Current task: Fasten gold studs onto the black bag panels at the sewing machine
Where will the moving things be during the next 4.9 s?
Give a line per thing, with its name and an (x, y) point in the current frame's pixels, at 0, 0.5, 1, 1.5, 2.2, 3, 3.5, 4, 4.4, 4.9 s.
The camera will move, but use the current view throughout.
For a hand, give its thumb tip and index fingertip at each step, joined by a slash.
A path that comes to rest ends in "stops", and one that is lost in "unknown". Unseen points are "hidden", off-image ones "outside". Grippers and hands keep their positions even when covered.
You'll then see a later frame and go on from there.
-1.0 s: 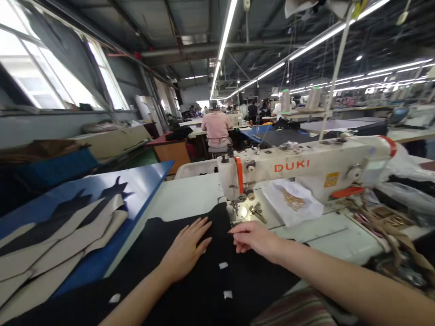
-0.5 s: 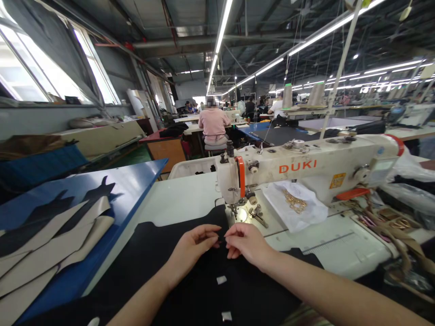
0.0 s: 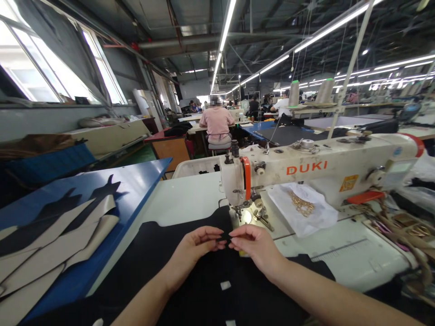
small black strap tab: (227, 240) (225, 236) (228, 235) (220, 233) (221, 234) (216, 232) (218, 232) (220, 232) (220, 236) (222, 236)
pink thread snips on a fabric cord: hidden hidden hidden hidden hidden hidden hidden (378, 218) (359, 236) (237, 248)
left hand: (221, 243)/(222, 233) (217, 240)/(218, 232) (221, 243)/(222, 227) (223, 237)/(222, 237) (218, 233)/(214, 222) (214, 227)/(212, 228) unknown
right hand: (229, 241)/(230, 237) (229, 237)/(230, 231) (230, 233)/(232, 236) (224, 238)/(228, 239) (222, 233)/(225, 235) (211, 232)/(218, 236) (390, 210)/(381, 211) (384, 221)/(395, 228) (351, 246)/(365, 258) (236, 236)/(236, 263)

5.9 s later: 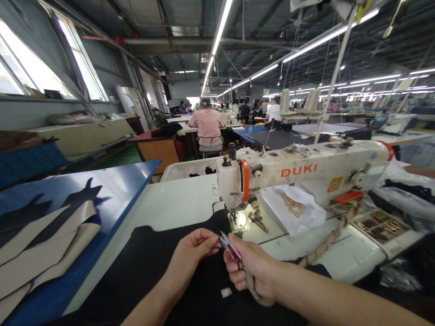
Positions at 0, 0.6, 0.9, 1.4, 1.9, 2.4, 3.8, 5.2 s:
small black strap tab: (220, 240) (220, 242) (220, 241) (219, 237) (219, 237) (219, 238) (217, 232) (223, 246)
pink thread snips on a fabric cord: (231, 249) (238, 245) (328, 233) hidden hidden hidden hidden hidden
small gold D-ring: hidden hidden hidden hidden hidden hidden (293, 201) (246, 233)
left hand: (219, 237)/(217, 241) (220, 240)/(215, 243) (221, 245)/(213, 239) (219, 241)/(217, 230) (219, 239)/(216, 230) (218, 238)/(215, 230) (219, 229)/(213, 225) (223, 244)/(220, 245)
right hand: (231, 234)/(228, 259) (239, 231)/(235, 254) (326, 219)/(321, 242) unknown

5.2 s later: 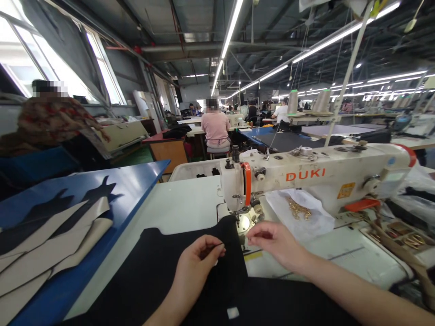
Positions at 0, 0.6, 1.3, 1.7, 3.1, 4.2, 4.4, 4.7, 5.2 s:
small gold D-ring: (247, 237) (232, 246) (228, 251) (226, 247) (222, 247) hidden hidden hidden hidden
small white backing paper: hidden hidden hidden hidden hidden hidden hidden (215, 267) outside
right hand: (250, 243)/(247, 239) (238, 247)/(230, 239) (231, 250)/(227, 250) (227, 249)/(227, 245) (229, 248)/(228, 249) (229, 251)/(224, 249) (219, 263)/(217, 264) (216, 266)/(218, 274) outside

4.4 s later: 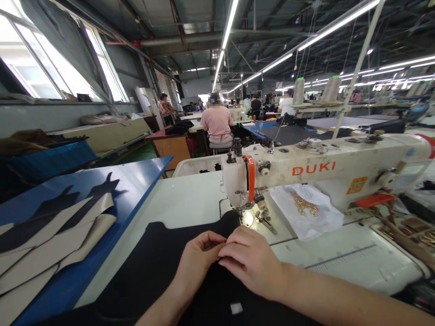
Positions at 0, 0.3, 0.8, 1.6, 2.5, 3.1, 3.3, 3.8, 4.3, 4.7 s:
black fabric bag panel: (207, 299) (207, 299) (207, 299) (207, 299) (207, 299) (207, 299) (207, 299) (207, 290) (213, 323) (210, 320)
small black strap tab: (224, 244) (222, 243) (228, 246) (228, 249) (229, 249) (232, 245) (232, 244) (235, 250) (238, 239) (235, 232)
small gold D-ring: hidden hidden hidden hidden hidden hidden hidden (230, 251) (232, 238) hidden
small white backing paper: hidden (218, 265) outside outside outside hidden hidden hidden hidden hidden
left hand: (230, 246)/(225, 244) (228, 244)/(224, 243) (230, 245)/(224, 241) (231, 248)/(225, 245) (231, 248)/(225, 244) (230, 249)/(227, 248) (230, 250)/(228, 249) (229, 228)/(234, 217) (233, 254)/(231, 227) (232, 245)/(233, 229)
right hand: (221, 261)/(220, 261) (219, 263)/(221, 271) outside outside (274, 275)/(274, 283) (234, 249)/(232, 245) (236, 247)/(231, 247) (241, 252)/(237, 254) (242, 239)/(240, 243) (240, 234)/(237, 239)

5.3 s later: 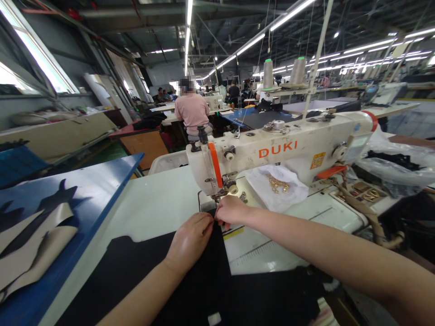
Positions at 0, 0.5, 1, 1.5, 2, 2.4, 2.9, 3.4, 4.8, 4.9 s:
black fabric bag panel: (190, 301) (191, 297) (190, 294) (192, 292) (196, 275) (198, 271) (200, 271) (203, 270) (202, 257) (202, 255)
small black strap tab: (215, 218) (218, 218) (217, 221) (218, 222) (221, 219) (221, 219) (221, 219) (219, 217) (220, 206) (220, 206)
left hand: (212, 222)/(216, 224) (212, 221)/(217, 224) (213, 220)/(217, 223) (214, 219)/(216, 222) (219, 223)/(219, 224) (219, 221)/(220, 222) (217, 221)/(220, 220) (217, 219)/(221, 220) (218, 208)/(220, 212) (218, 207)/(221, 211)
right hand: (218, 219)/(216, 225) (225, 222)/(222, 224) (225, 247)/(221, 246) (222, 258)/(217, 251) (230, 253)/(221, 252) (229, 254)/(220, 251) (228, 253)/(219, 251) (224, 238)/(222, 235) (225, 221)/(226, 221) (225, 220)/(225, 220)

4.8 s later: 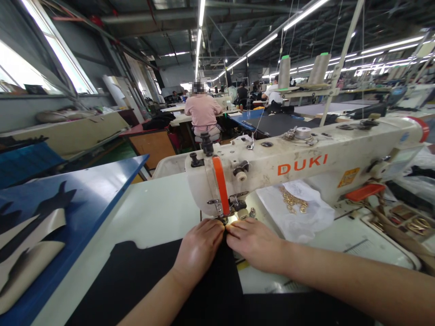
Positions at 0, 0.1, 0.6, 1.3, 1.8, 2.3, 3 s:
black fabric bag panel: (200, 303) (201, 301) (201, 301) (195, 321) (196, 317) (197, 310) (197, 308)
right hand: (231, 246)/(232, 245) (231, 245)/(231, 244) (231, 244)/(232, 243) (236, 268)/(227, 262) (235, 267)/(227, 262) stops

